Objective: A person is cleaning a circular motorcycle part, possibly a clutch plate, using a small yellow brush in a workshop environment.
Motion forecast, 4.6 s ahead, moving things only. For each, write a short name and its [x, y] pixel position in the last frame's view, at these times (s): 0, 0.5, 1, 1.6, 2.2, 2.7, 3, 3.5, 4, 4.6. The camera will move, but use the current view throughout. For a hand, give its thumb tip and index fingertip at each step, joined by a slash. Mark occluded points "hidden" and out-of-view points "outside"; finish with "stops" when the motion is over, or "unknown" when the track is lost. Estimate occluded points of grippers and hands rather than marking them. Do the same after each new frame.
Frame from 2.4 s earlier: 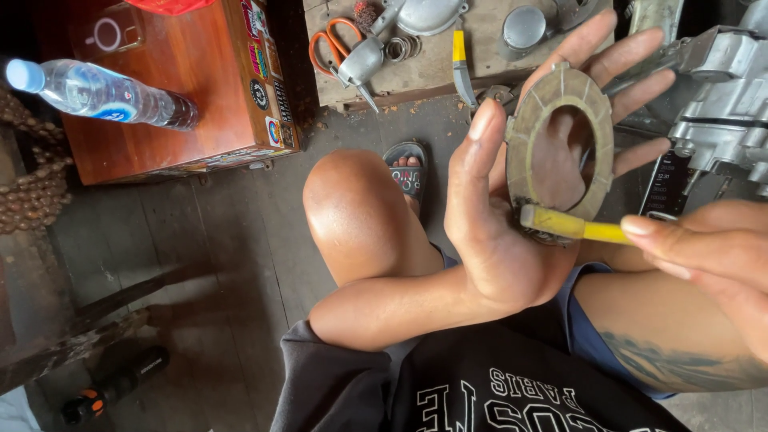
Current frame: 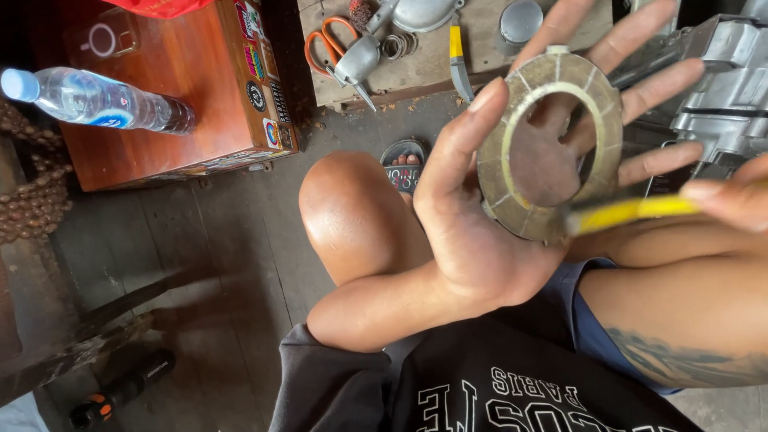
ring-shaped clutch plate: [550, 145] [557, 149] [561, 150] [564, 139] [571, 145] [587, 162] [579, 159] [578, 157] [563, 145] [539, 138]
small yellow wire brush: hidden hidden [670, 201] [613, 221] [613, 230] [607, 226] [595, 224] [586, 225] [600, 233] [647, 194]
left hand: [499, 85]/outside [518, 94]/outside [525, 106]/outside [496, 93]/outside [497, 92]/[604, 2] [511, 109]/[616, 17] [502, 104]/[612, 15] [502, 112]/[600, 7] [488, 98]/[592, 10] [454, 82]/outside

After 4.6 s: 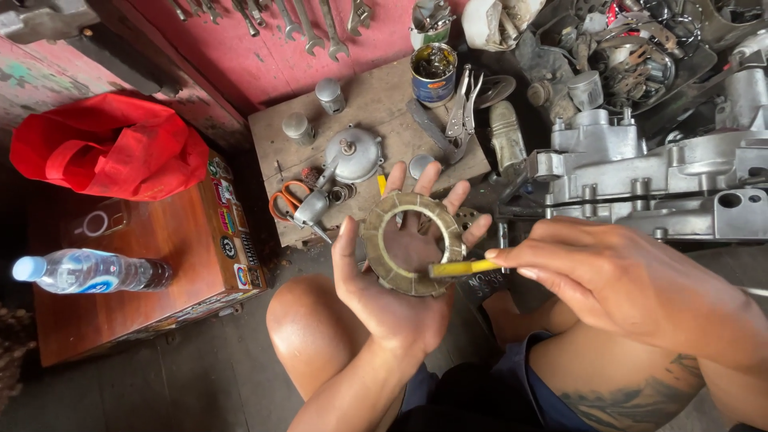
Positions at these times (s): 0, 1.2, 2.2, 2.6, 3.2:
ring-shaped clutch plate: [413, 242] [413, 244] [409, 241] [427, 245] [437, 245]
small yellow wire brush: [492, 264] [513, 269] [531, 259] [524, 262] [520, 275]
left hand: [351, 221]/[407, 170] [363, 221]/[422, 156] [363, 227]/[418, 154] [383, 225]/[435, 160] [387, 221]/[450, 164]
right hand: [526, 280]/[488, 262] [541, 257]/[512, 256] [557, 255]/[528, 249] [546, 266]/[514, 264] [548, 267]/[514, 262]

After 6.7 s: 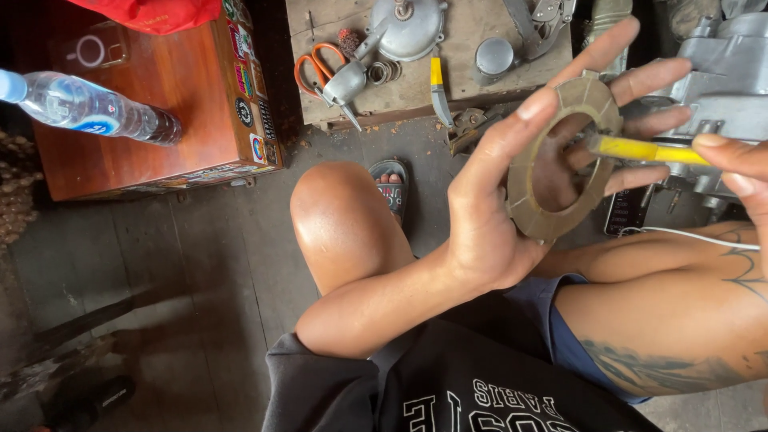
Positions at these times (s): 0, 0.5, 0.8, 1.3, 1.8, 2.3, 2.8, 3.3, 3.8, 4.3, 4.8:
ring-shaped clutch plate: [564, 158] [536, 145] [517, 136] [517, 139] [517, 132] [523, 135] [518, 139] stops
small yellow wire brush: hidden [667, 171] [642, 199] [646, 185] [658, 171] [658, 165] [640, 188] [630, 198] [624, 204] stops
left hand: [548, 99]/[640, 31] [500, 87]/[592, 5] [471, 81]/outside [468, 83]/[556, 1] [465, 79]/outside [470, 82]/outside [465, 85]/[545, 3] [464, 84]/[545, 4] [459, 84]/outside [459, 89]/outside [460, 91]/outside

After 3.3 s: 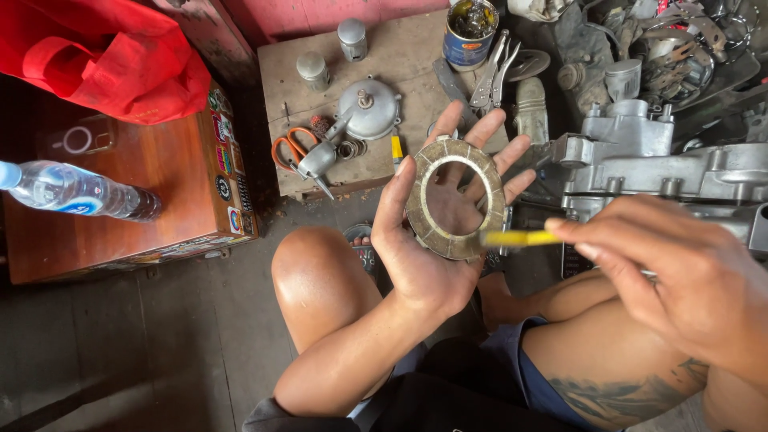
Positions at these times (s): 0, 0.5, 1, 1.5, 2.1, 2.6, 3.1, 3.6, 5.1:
ring-shaped clutch plate: [455, 198] [452, 195] [450, 197] [451, 198] [449, 200] [453, 200] [472, 210] [479, 214] [479, 213]
left hand: [407, 161]/[460, 105] [403, 161]/[454, 103] [403, 164]/[454, 99] [404, 166]/[458, 99] [406, 173]/[455, 100] [416, 179]/[465, 100] [438, 180]/[492, 112] [444, 181]/[503, 121] [442, 182]/[501, 118]
right hand: [588, 245]/[558, 217] [584, 248]/[554, 221] [587, 247]/[557, 221] [588, 248]/[556, 226] [597, 237]/[566, 218] [602, 251]/[563, 235] [593, 255]/[554, 237] [596, 255]/[556, 234] [590, 252]/[553, 235]

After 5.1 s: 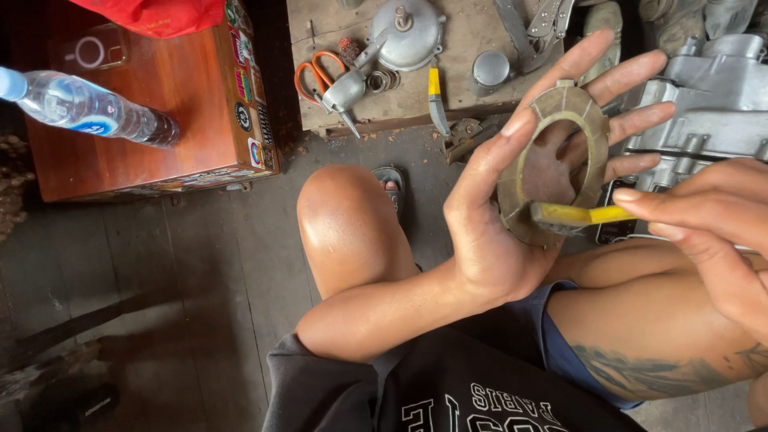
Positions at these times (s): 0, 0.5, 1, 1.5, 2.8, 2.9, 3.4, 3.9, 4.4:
ring-shaped clutch plate: [553, 164] [555, 168] [553, 166] [557, 167] [560, 167] [562, 165] [579, 187] [576, 187] [573, 184]
small yellow wire brush: [618, 212] [616, 211] [624, 221] [630, 225] [606, 229] [607, 218] [640, 176] [617, 191] [592, 208]
left hand: [519, 119]/[602, 37] [525, 124]/[607, 45] [527, 123]/[605, 44] [535, 127]/[612, 48] [526, 108]/[623, 36] [523, 100]/[625, 36] [549, 107]/[657, 57] [543, 105]/[649, 58] [544, 108]/[644, 54]
right hand: [670, 222]/[625, 198] [657, 224]/[619, 199] [675, 229]/[630, 205] [686, 233]/[633, 206] [645, 238]/[610, 204] [648, 231]/[618, 194] [694, 188]/[650, 162] [678, 206]/[637, 172] [651, 221]/[616, 178]

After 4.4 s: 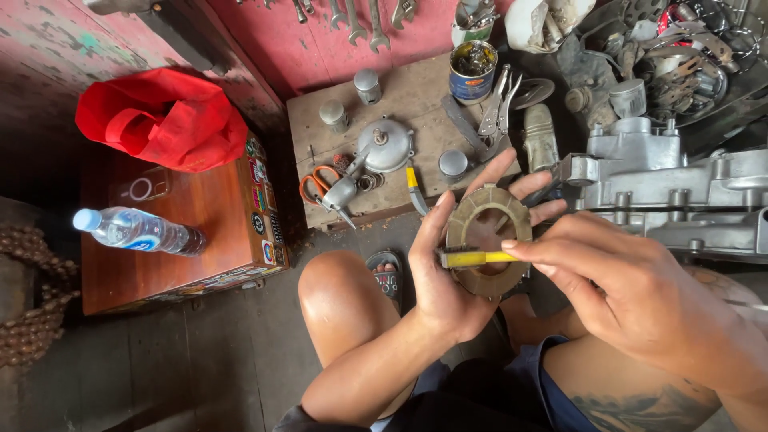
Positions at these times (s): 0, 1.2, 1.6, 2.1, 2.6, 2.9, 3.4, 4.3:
ring-shaped clutch plate: [488, 241] [488, 240] [493, 239] [494, 241] [498, 248] [498, 249] [504, 251] [498, 248]
small yellow wire brush: [504, 256] [512, 244] [521, 230] [522, 236] [527, 259] [533, 242] [539, 252] [529, 256]
left hand: [451, 195]/[512, 154] [449, 193]/[507, 157] [453, 193]/[508, 157] [455, 196]/[514, 157] [468, 201]/[532, 168] [469, 201]/[534, 169] [477, 199]/[541, 171] [468, 197]/[532, 166]
right hand: [548, 260]/[510, 233] [552, 260]/[514, 232] [557, 260]/[520, 229] [560, 256]/[523, 231] [571, 261]/[530, 245] [572, 253]/[532, 237] [580, 253]/[541, 243] [568, 263]/[532, 249]

